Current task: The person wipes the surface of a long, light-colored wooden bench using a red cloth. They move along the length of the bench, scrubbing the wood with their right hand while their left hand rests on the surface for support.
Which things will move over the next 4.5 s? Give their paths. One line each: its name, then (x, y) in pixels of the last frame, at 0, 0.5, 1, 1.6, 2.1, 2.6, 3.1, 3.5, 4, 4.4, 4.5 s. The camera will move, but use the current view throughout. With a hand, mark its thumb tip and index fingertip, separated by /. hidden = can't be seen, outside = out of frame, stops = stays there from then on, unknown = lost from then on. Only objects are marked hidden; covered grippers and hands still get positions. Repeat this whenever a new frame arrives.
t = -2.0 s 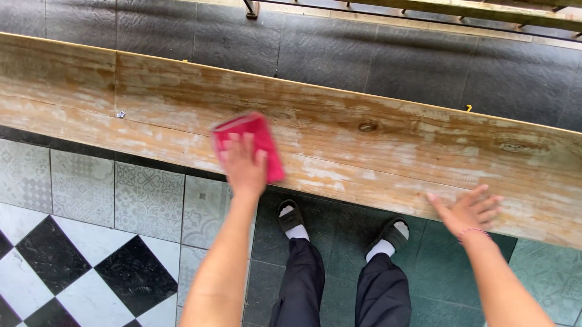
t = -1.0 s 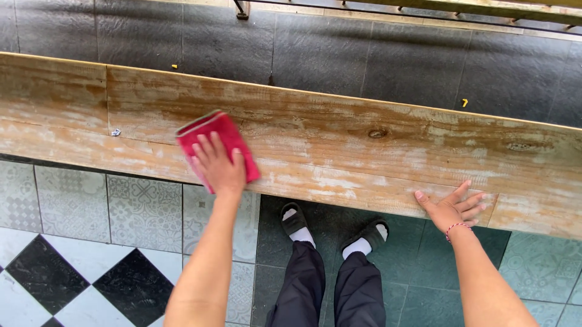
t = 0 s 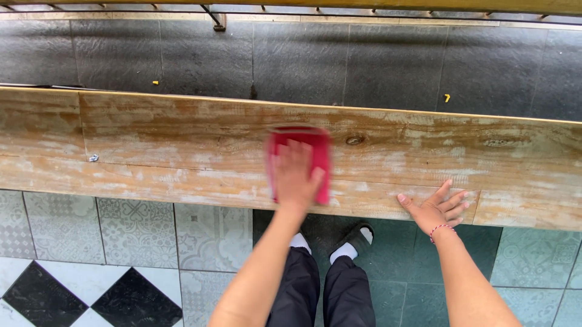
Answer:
red cloth: (300, 165) (243, 127) (380, 162) (323, 140) (227, 141) (318, 194) (204, 164) (365, 192) (231, 175) (376, 181) (373, 182)
left hand: (322, 170)/(307, 145) (263, 130)/(240, 109) (387, 183)/(396, 157) (343, 143)/(331, 118) (246, 148)/(228, 126) (338, 209)/(328, 181) (224, 156)/(198, 144) (387, 216)/(385, 186) (247, 167)/(217, 165) (394, 197)/(392, 171) (390, 201)/(393, 174)

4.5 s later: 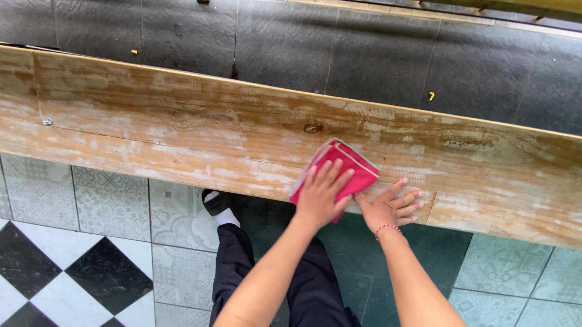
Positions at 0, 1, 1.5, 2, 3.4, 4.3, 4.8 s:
red cloth: (334, 178) (178, 153) (196, 163) (18, 202) (124, 132) (237, 115) (240, 107)
left hand: (350, 199)/(354, 171) (198, 160)/(180, 134) (210, 178)/(208, 155) outside/(8, 213) (140, 131)/(117, 114) (258, 115)/(236, 92) (258, 112)/(254, 83)
right hand: (354, 192)/(406, 180) (339, 192)/(377, 192) (271, 176)/(309, 170) (279, 180)/(309, 173) (258, 192)/(291, 171) (347, 175)/(407, 178) (346, 175)/(408, 177)

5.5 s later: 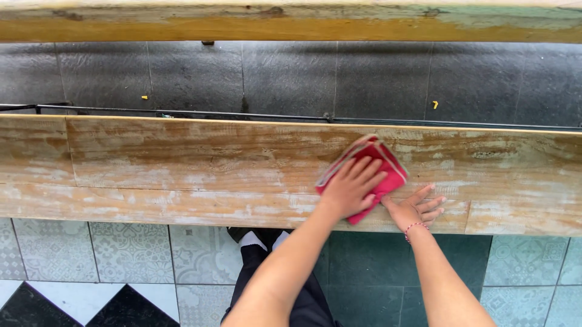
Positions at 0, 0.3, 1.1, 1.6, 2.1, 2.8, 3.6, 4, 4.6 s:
red cloth: (363, 178) (309, 138) (275, 201) (85, 172) (163, 208) (75, 200) (86, 203) (185, 215) (166, 200)
left hand: (371, 195)/(381, 169) (320, 146)/(318, 119) (288, 215)/(283, 189) (106, 171)/(78, 158) (180, 217)/(162, 196) (83, 194)/(59, 198) (70, 200)/(75, 212) (166, 209)/(178, 215) (192, 199)/(169, 181)
right hand: (377, 194)/(431, 186) (377, 193)/(434, 188) (391, 198)/(436, 192) (315, 205)/(350, 196) (244, 206)/(290, 187) (243, 203)/(295, 188) (247, 203)/(296, 187) (245, 203)/(294, 188) (241, 207)/(289, 188)

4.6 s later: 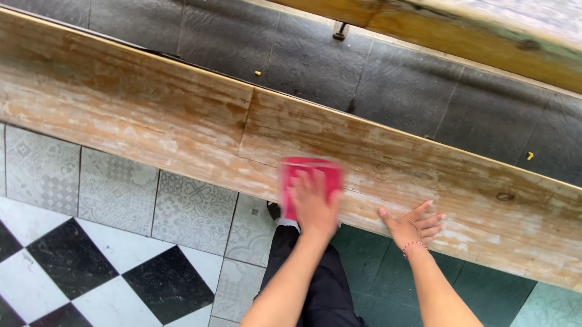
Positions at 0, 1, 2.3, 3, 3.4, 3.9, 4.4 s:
red cloth: (311, 188) (366, 188) (209, 134) (184, 139) (198, 165) (205, 136) (235, 160)
left hand: (339, 192)/(319, 170) (381, 201)/(386, 179) (226, 133)/(207, 114) (203, 142)/(189, 119) (217, 170)/(204, 148) (221, 143)/(215, 118) (252, 174)/(251, 147)
right hand: (378, 210)/(430, 202) (368, 225)/(423, 200) (375, 230)/(431, 205) (377, 228)/(414, 204) (298, 199)/(350, 177) (289, 197)/(345, 175) (287, 198)/(343, 174)

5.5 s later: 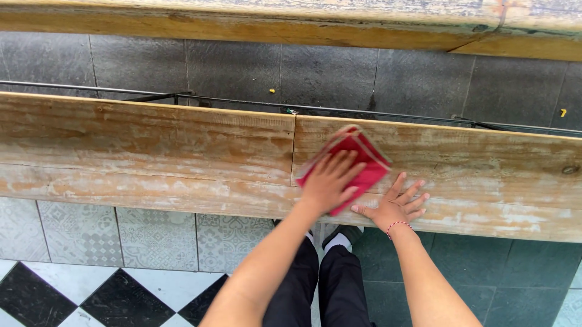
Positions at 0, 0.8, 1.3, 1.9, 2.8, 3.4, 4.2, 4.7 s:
red cloth: (345, 169) (322, 144) (197, 179) (272, 191) (206, 186) (275, 205) (306, 196) (197, 153)
left hand: (357, 189)/(363, 164) (344, 158)/(336, 130) (214, 172)/(186, 168) (288, 189)/(266, 181) (207, 181)/(184, 191) (275, 202)/(249, 201) (321, 220)/(317, 191) (220, 145)/(201, 126)
right hand: (349, 209)/(404, 175) (350, 208)/(406, 173) (353, 205)/(409, 171) (353, 202)/(409, 169) (353, 202)/(407, 167) (370, 203)/(421, 172) (367, 206)/(420, 174) (365, 206)/(418, 175)

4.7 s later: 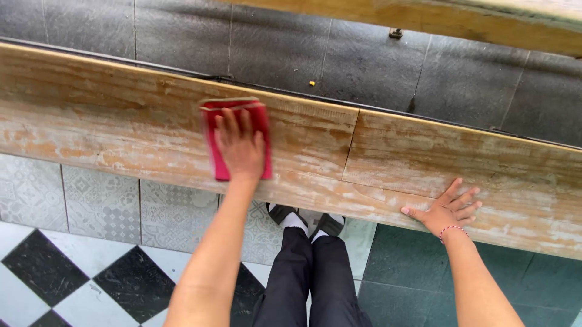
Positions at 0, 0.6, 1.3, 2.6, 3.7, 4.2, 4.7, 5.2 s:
red cloth: (236, 139) (282, 135) (368, 151) (221, 122) (254, 172) (218, 113) (347, 173) (193, 155)
left hand: (260, 133)/(243, 111) (303, 134)/(295, 113) (390, 170)/(400, 146) (245, 127)/(229, 101) (275, 191)/(272, 165) (247, 118)/(217, 87) (359, 194)/(368, 171) (212, 151)/(188, 137)
right hand: (400, 209)/(462, 181) (398, 212)/(458, 181) (395, 210)/(452, 178) (405, 213)/(463, 183) (365, 198)/(425, 193) (351, 194)/(412, 185) (347, 202)/(406, 180) (343, 197)/(407, 182)

